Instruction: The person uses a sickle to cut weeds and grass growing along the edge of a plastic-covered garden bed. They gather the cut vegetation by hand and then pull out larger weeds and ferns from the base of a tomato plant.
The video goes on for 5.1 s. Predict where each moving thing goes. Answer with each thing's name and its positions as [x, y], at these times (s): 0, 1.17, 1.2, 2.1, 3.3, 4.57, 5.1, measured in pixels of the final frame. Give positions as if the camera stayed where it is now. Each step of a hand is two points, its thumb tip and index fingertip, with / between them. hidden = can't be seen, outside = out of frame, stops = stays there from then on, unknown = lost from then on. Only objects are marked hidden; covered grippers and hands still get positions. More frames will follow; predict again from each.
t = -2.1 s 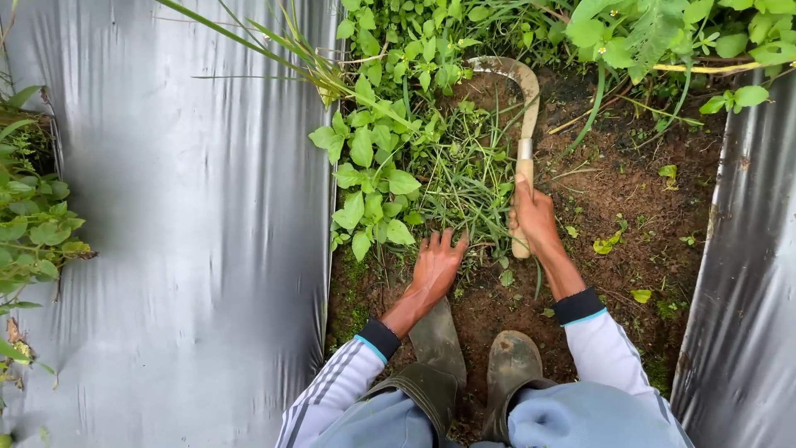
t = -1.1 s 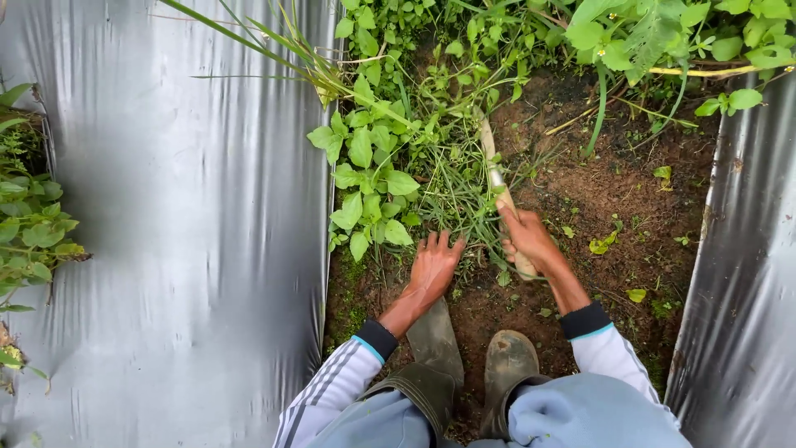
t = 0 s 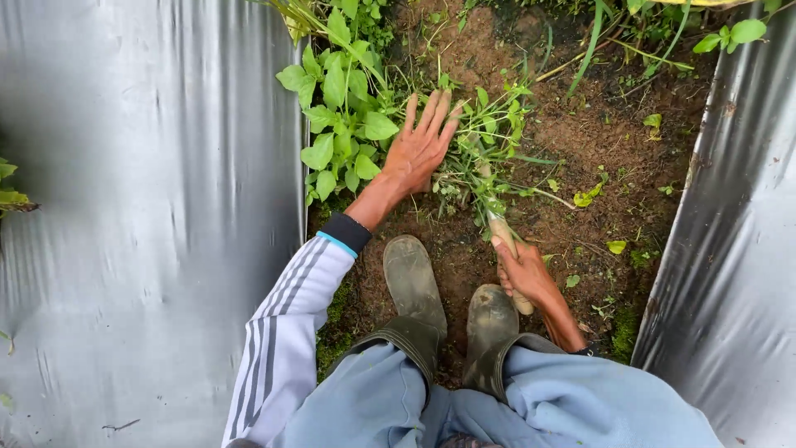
sickle with wooden handle: [493, 212] [527, 183] [542, 172] [486, 201] [534, 122] [508, 117] [488, 117]
bunch of cut grass and weeds: [470, 156] [433, 194] [434, 193] [436, 195] [441, 177] [440, 170] [440, 170]
left hand: [422, 155]/[456, 112] [400, 177]/[405, 168] [400, 179]/[404, 169] [403, 212]/[411, 197] [394, 200]/[406, 175] [401, 196]/[410, 181] [402, 196]/[410, 183]
right hand: [499, 242]/[500, 264] [526, 209]/[511, 234] [537, 199]/[515, 222] [494, 229]/[495, 256] [521, 151]/[505, 173] [505, 144]/[493, 169] [491, 144]/[489, 174]

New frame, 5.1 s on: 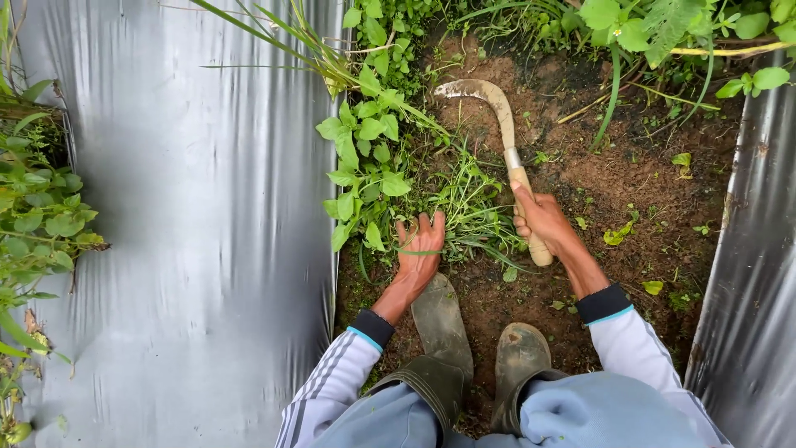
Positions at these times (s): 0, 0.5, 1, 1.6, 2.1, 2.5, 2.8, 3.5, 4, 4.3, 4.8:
sickle with wooden handle: [512, 158] [513, 206] [503, 181] [503, 239] [528, 219] [494, 255] [587, 226] [534, 212] [510, 261] [516, 252] [504, 261]
bunch of cut grass and weeds: [466, 209] [464, 208] [458, 205] [452, 214] [465, 215] [468, 221] [478, 225] [436, 238] [444, 249] stops
left hand: [429, 235]/[437, 222] [431, 233]/[436, 220] [432, 233]/[435, 223] [435, 233]/[436, 225] [435, 235]/[437, 221] [446, 206]/[477, 185] [437, 236]/[462, 207] [424, 252]/[415, 235] [424, 257]/[428, 240] [423, 259]/[426, 241] [425, 264]/[427, 242]
right hand: [517, 184]/[515, 212] [523, 231]/[520, 258] [502, 205]/[501, 230] [512, 265]/[517, 291] [528, 246]/[521, 272] [503, 283]/[506, 307] [576, 251]/[559, 273] [531, 236]/[519, 260] [521, 284]/[528, 312] [526, 278]/[533, 304] [517, 286]/[520, 300]

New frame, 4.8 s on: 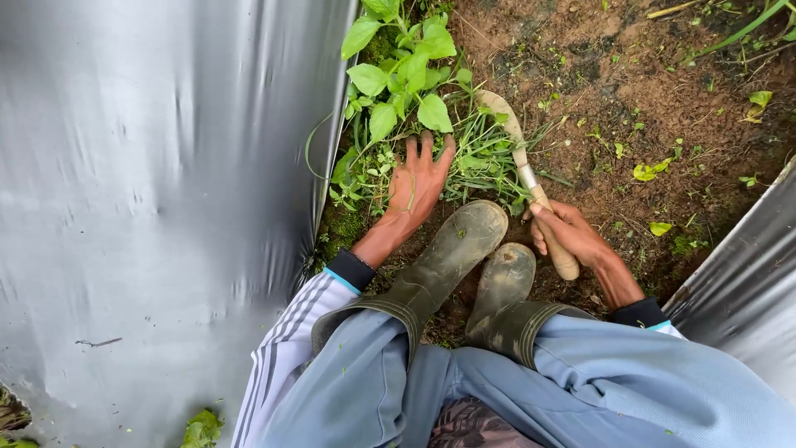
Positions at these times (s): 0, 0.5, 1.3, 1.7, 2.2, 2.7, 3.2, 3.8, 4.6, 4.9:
sickle with wooden handle: [526, 177] [519, 130] [596, 87] [541, 119] [530, 141] [569, 112] [522, 161] [535, 144] [616, 120] [581, 129]
bunch of cut grass and weeds: [463, 156] [457, 150] [445, 132] [441, 139] [437, 158] [444, 165] [446, 166] [448, 165] [459, 148] [459, 148]
tall broad-leaved weed: [400, 77] [400, 77] [359, 146] [358, 157] [352, 179] [360, 181] [362, 181] [363, 183] [394, 167] [394, 167]
left hand: [436, 165]/[446, 138] [427, 159]/[438, 144] [428, 143]/[428, 133] [428, 150]/[430, 146] [432, 167]/[425, 164] [426, 179]/[430, 168] [425, 180]/[430, 168] [425, 179]/[432, 166] [389, 124]/[371, 114] [360, 111]/[376, 122]
right hand: [534, 206]/[531, 222] [525, 150]/[521, 178] [553, 127]/[553, 127] [529, 162]/[529, 167] [529, 178]/[529, 182] [540, 156]/[542, 158] [528, 199]/[528, 202] [532, 179]/[530, 184] [580, 163]/[589, 164] [555, 170]/[562, 170]

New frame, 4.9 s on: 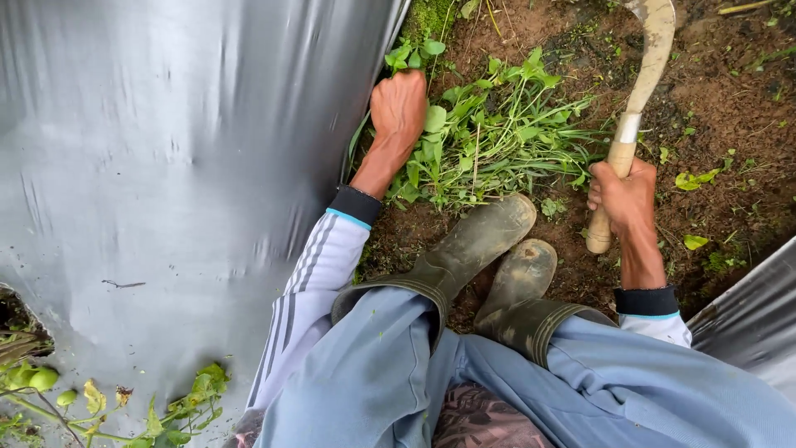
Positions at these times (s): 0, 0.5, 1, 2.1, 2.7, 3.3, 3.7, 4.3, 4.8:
sickle with wooden handle: [628, 128] [615, 133] [614, 136] [614, 135] [616, 136] [626, 137] [579, 157] [537, 159] [688, 192]
bunch of cut grass and weeds: [498, 134] [498, 134] [498, 134] [498, 134] [498, 134] [507, 137] [503, 147] [459, 144] [536, 176]
tall broad-leaved weed: [425, 139] [425, 139] [425, 139] [425, 139] [425, 139] [405, 155] [399, 180] [373, 205] [531, 308]
small leafy weed: [413, 55] [410, 54] [416, 52] [442, 37] [471, 65] hidden hidden hidden hidden
left hand: [398, 88]/[413, 102] [398, 75]/[374, 72] [392, 57]/[390, 55] [391, 63]/[416, 21] [442, 71]/[445, 70] [495, 143]/[481, 115] [471, 198]/[476, 122] [440, 192]/[422, 127] [465, 196]/[455, 131]
right hand: [594, 169]/[601, 170] [585, 174]/[592, 174] [585, 175]/[592, 175] [585, 172]/[593, 174] [590, 174]/[592, 179] [595, 173]/[596, 179] [567, 195]/[568, 202] [542, 208]/[554, 201] [669, 236]/[676, 239]

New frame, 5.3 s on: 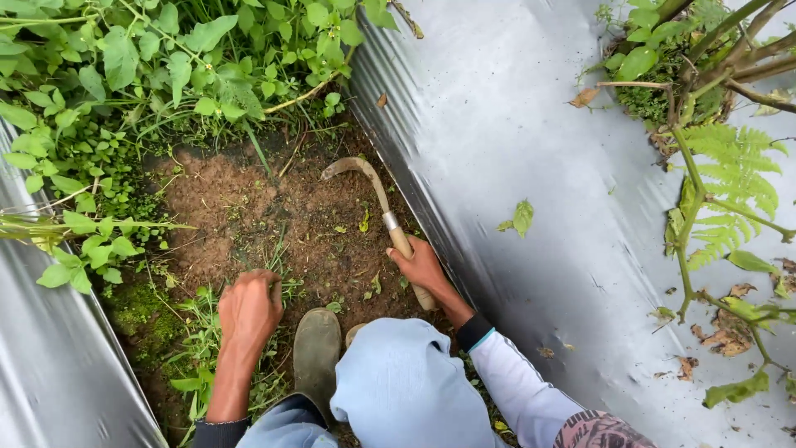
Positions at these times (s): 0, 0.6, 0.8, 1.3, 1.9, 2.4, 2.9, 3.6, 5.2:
thin tomato branch: [690, 212] [690, 212] [690, 212] [687, 233] hidden hidden hidden hidden hidden
left hand: [277, 289]/[279, 287] [331, 236]/[334, 238] [375, 223]/[379, 225] [512, 191]/[503, 184] [533, 150]/[522, 150] [530, 106]/[540, 117] [621, 57]/[624, 61] [598, 53]/[595, 59] [616, 102]/[645, 86]
right hand: [385, 252]/[394, 252] [407, 214]/[410, 199] [453, 211]/[456, 197] [668, 99]/[692, 87] outside outside/[756, 41] outside/[794, 3] outside outside/[792, 71]

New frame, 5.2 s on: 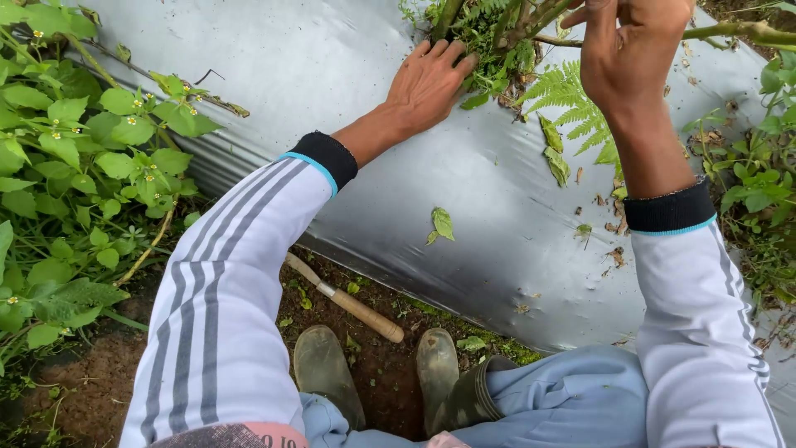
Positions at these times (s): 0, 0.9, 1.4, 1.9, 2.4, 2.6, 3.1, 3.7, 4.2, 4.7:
light green fern frond: [570, 106] [541, 183] [534, 165] [528, 156] [518, 172] [519, 182] [519, 175] [520, 181] stops
left hand: [454, 80]/[469, 58] [464, 101]/[478, 102] [478, 99]/[458, 58] [469, 78]/[464, 92] [483, 105]/[473, 92] [474, 95]/[474, 42] [479, 93]/[476, 51] [452, 62]/[459, 57] [459, 57]/[469, 29] [469, 59]/[460, 52]
right hand: outside/[583, 30] [512, 95]/[531, 118] [498, 87]/[549, 64] [511, 81]/[521, 93] [513, 88]/[518, 104] [496, 107]/[510, 121] [515, 78]/[524, 78] [495, 93]/[508, 84] [490, 88]/[506, 86] [489, 95]/[511, 92]

